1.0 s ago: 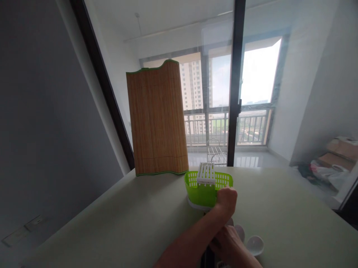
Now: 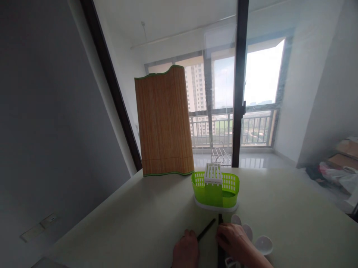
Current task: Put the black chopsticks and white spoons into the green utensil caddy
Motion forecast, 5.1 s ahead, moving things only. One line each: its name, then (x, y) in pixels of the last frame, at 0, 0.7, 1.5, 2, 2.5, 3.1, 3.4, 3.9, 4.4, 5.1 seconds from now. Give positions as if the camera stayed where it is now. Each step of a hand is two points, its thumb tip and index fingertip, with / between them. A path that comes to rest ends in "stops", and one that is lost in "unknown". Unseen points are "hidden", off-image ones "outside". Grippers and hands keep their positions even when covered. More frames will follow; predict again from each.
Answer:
green utensil caddy: (215, 191) (215, 192) (227, 197) stops
pair of black chopsticks: (201, 234) (196, 217) (194, 221) (209, 173) (214, 177) stops
pair of black chopsticks: hidden hidden hidden hidden hidden hidden (222, 242) (206, 235) (204, 231) (212, 225)
left hand: (188, 242)/(194, 240) (194, 227)/(198, 218) (196, 223)/(198, 222) (210, 173)/(210, 173) (214, 180)/(212, 177) (208, 199)/(210, 197) (217, 251)/(219, 241) (196, 244)/(200, 242) (206, 225)/(206, 227) (213, 227)/(216, 224)
right hand: (221, 238)/(220, 241) (231, 206)/(228, 198) (244, 206)/(245, 205) (240, 206)/(240, 202) (239, 208)/(237, 205) (240, 207)/(238, 206) (228, 219)/(224, 219) (217, 238)/(218, 245) (205, 261)/(207, 247) (212, 242)/(209, 241)

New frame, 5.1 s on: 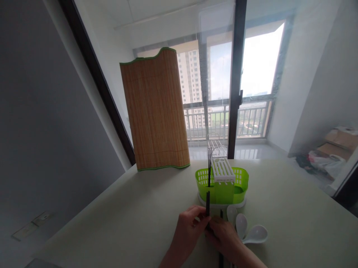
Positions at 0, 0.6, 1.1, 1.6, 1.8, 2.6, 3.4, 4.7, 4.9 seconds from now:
pair of black chopsticks: (208, 216) (197, 161) (207, 169) stops
pair of black chopsticks: (222, 242) (222, 242) (222, 242) (222, 242) (222, 242) hidden (211, 218) (201, 170) (204, 171)
left hand: (208, 219)/(211, 216) (199, 163)/(198, 162) (208, 170)/(207, 167) (204, 191)/(203, 189) (207, 240)/(207, 235) unknown
right hand: (208, 232)/(205, 231) (214, 224)/(207, 217) (215, 224)/(206, 217) (222, 205)/(219, 203) (224, 204)/(221, 202) (208, 231)/(205, 229) (209, 226)/(205, 224) (213, 220)/(209, 222) (214, 218)/(210, 220)

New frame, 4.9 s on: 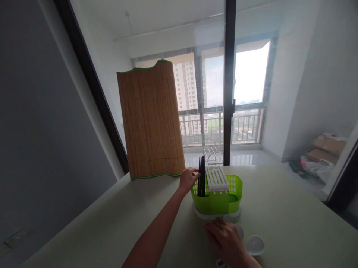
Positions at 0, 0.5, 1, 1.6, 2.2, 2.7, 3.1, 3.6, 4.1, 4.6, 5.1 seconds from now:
white spoon: (249, 249) (249, 249) (231, 251) (207, 226) (193, 173) (193, 185) stops
white spoon: (239, 234) (239, 234) (239, 234) (239, 234) (239, 234) (239, 234) (239, 234) (232, 258) (202, 212) (192, 177) (197, 184)
left hand: (201, 172)/(200, 171) (218, 231)/(219, 232) (232, 256)/(231, 253) (212, 238)/(212, 242) (215, 246)/(218, 248) (216, 246)/(218, 246) (215, 247)/(218, 249) (232, 259)/(228, 263) (229, 257)/(226, 267) (226, 251)/(225, 263) (228, 253)/(226, 265)
right hand: (210, 230)/(206, 233) (232, 204)/(228, 205) (228, 215)/(225, 214) (217, 212)/(218, 213) (198, 157)/(202, 160) (194, 175)/(195, 173) (228, 215)/(231, 221) (241, 227)/(242, 234) (224, 184)/(226, 188) (200, 162)/(204, 165) (197, 174)/(199, 178)

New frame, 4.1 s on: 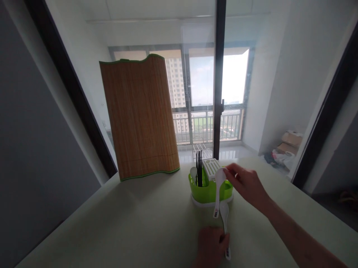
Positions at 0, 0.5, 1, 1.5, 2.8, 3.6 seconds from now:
white spoon: (218, 190) (196, 169) (199, 175) (196, 177) stops
white spoon: (225, 224) (225, 224) (225, 224) (225, 224) (204, 170) (200, 176)
left hand: (227, 235)/(225, 244) (224, 231)/(223, 241) (226, 232)/(224, 243) (226, 232)/(226, 242) (212, 213)/(208, 228) (216, 219)/(213, 233)
right hand: (225, 171)/(226, 175) (199, 155)/(201, 158) (196, 167)/(198, 171) (228, 199)/(226, 200) (215, 159)/(217, 162) (198, 170)/(198, 171)

